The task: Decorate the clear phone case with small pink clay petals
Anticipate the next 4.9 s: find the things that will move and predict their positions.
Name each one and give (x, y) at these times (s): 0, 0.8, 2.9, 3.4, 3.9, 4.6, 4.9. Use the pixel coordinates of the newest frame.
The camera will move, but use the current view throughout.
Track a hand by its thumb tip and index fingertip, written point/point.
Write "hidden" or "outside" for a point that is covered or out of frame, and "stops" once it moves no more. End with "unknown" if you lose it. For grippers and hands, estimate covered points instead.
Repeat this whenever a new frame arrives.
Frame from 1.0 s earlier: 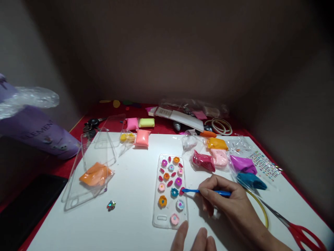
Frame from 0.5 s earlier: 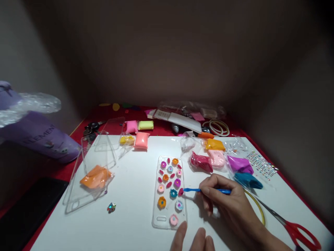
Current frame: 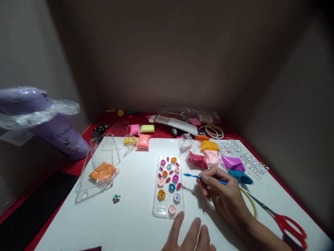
blue plastic clay sculpting tool: (205, 178) (202, 180) (199, 181) (204, 179) (202, 186) stops
left hand: (211, 247)/(209, 240) outside/(212, 247) unknown
right hand: (200, 174)/(204, 181) (200, 177)/(204, 182) (204, 181)/(201, 178) (208, 181)/(207, 175) (202, 180)/(203, 184) (203, 183)/(199, 185) (201, 183)/(200, 190)

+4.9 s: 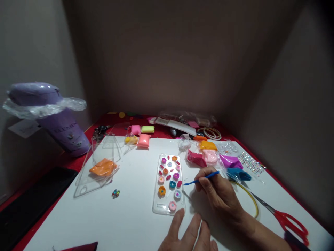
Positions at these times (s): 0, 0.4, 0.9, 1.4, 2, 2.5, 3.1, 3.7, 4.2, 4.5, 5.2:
right hand: (200, 176)/(199, 183) (199, 178)/(196, 184) (197, 177)/(195, 184) (198, 177)/(197, 185) (198, 177)/(197, 185) (198, 175)/(196, 183) (199, 176)/(196, 183) (201, 177)/(197, 184) (198, 178)/(195, 184) (200, 181)/(196, 183) (198, 184)/(194, 188)

